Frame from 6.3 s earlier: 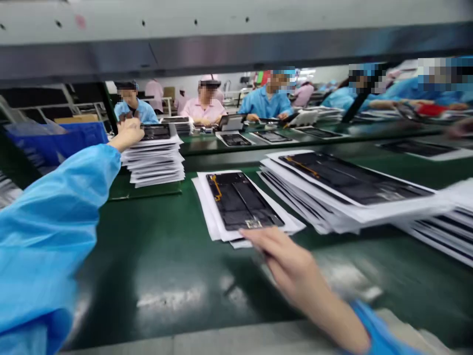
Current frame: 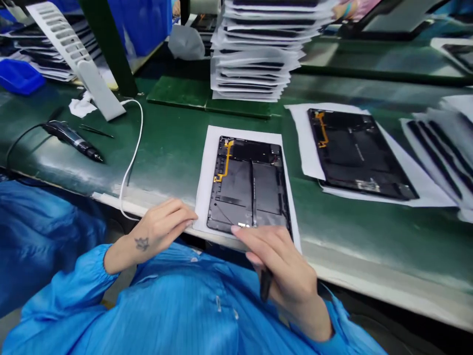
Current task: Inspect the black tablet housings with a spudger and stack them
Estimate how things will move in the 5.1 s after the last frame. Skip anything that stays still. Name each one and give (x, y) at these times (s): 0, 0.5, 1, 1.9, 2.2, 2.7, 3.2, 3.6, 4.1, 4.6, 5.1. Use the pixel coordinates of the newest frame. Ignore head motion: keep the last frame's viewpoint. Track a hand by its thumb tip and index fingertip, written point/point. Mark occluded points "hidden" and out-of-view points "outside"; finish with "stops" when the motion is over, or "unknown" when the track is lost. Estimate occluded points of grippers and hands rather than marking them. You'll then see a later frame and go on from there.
black spudger: (265, 282) (330, 290) (228, 252) (225, 246) (232, 256) (223, 255) (248, 241) hidden hidden hidden hidden
black tablet housing on white sheet: (249, 187) (251, 189) (255, 192) (259, 192) (261, 191) (263, 190) (259, 188) (238, 184) stops
left hand: (188, 221)/(197, 222) (220, 206)/(218, 210) (213, 226)/(218, 231) (212, 214)/(213, 219) (207, 215)/(210, 218) (194, 220)/(209, 213) (201, 233)/(211, 221) (202, 219)/(215, 202) (208, 222)/(218, 203) stops
right hand: (249, 253)/(233, 228) (290, 255)/(269, 232) (231, 226)/(217, 226) (230, 222)/(216, 223) (239, 231)/(215, 221) (232, 231)/(212, 222) (233, 255)/(229, 211) (228, 228)/(214, 220) (232, 227)/(206, 214) (233, 227)/(208, 214) (217, 228)/(211, 220)

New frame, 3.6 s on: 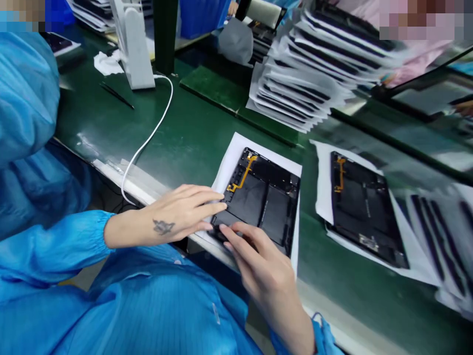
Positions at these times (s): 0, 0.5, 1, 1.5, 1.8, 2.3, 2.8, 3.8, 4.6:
black spudger: hidden hidden hidden hidden hidden (313, 284) (251, 310) (270, 260) (295, 292)
left hand: (208, 224)/(227, 211) (214, 229)/(229, 212) (215, 230)/(226, 212) (215, 228)/(226, 211) (214, 229)/(226, 212) (188, 222)/(210, 220) (202, 231)/(215, 229) (211, 243)/(223, 228) (207, 235)/(216, 229)
right hand: (233, 242)/(220, 228) (235, 242)/(214, 220) (236, 241)/(214, 221) (223, 239)/(215, 228) (220, 236)/(215, 228) (314, 275)/(254, 239) (229, 259)/(230, 245) (237, 234)/(226, 232) (257, 256)/(247, 255)

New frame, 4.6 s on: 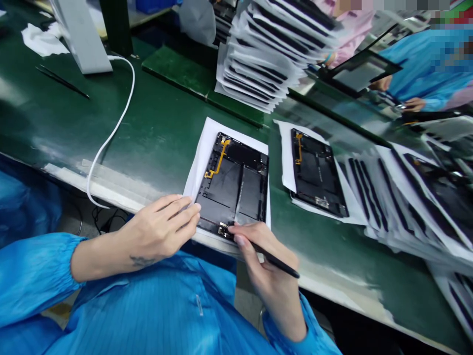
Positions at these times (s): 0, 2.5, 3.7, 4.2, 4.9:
black tablet housing on white sheet: (234, 187) outside outside stops
left hand: (189, 224)/(198, 217) outside (325, 260)/(338, 279) (375, 273)/(388, 285) (449, 208)/outside
right hand: (238, 234)/(228, 235) (241, 225)/(238, 213) outside unknown

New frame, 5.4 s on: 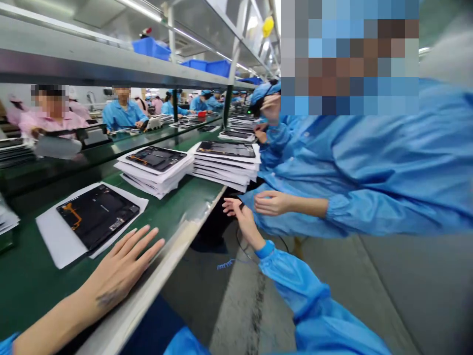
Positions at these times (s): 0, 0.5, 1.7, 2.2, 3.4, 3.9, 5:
left hand: (142, 255)/(161, 239) (75, 269)/(87, 246) (58, 262)/(81, 258) (63, 253)/(79, 256) (37, 240)/(44, 255) (40, 243)/(45, 253) (40, 247)/(43, 253)
right hand: (226, 203)/(223, 199) (174, 251)/(162, 244) (100, 239)/(93, 244) (127, 162)/(127, 156) (96, 237)/(88, 244) (90, 237)/(79, 241) (85, 214)/(85, 210)

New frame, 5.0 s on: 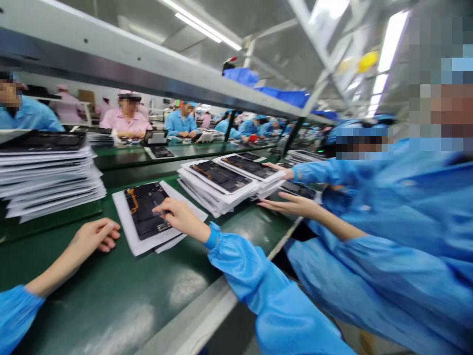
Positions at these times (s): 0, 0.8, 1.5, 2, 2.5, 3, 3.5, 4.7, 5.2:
black spudger: hidden hidden hidden hidden hidden (202, 247) hidden outside outside
black tablet housing on white sheet: (150, 209) (150, 209) (152, 211) (155, 213) (148, 215) (151, 214) (150, 212) (76, 314) (60, 332)
left hand: (125, 224)/(120, 229) (120, 226)/(122, 231) (120, 226)/(123, 231) (123, 227)/(121, 233) (117, 232)/(117, 235) (135, 235)/(131, 227) (116, 231)/(116, 221) outside/(17, 320) outside
right hand: (159, 209)/(158, 205) (161, 229)/(156, 237) (155, 244)/(151, 246) (152, 236)/(151, 231) (158, 223)/(156, 214) (198, 253)/(196, 243) (149, 246)/(145, 242) outside outside

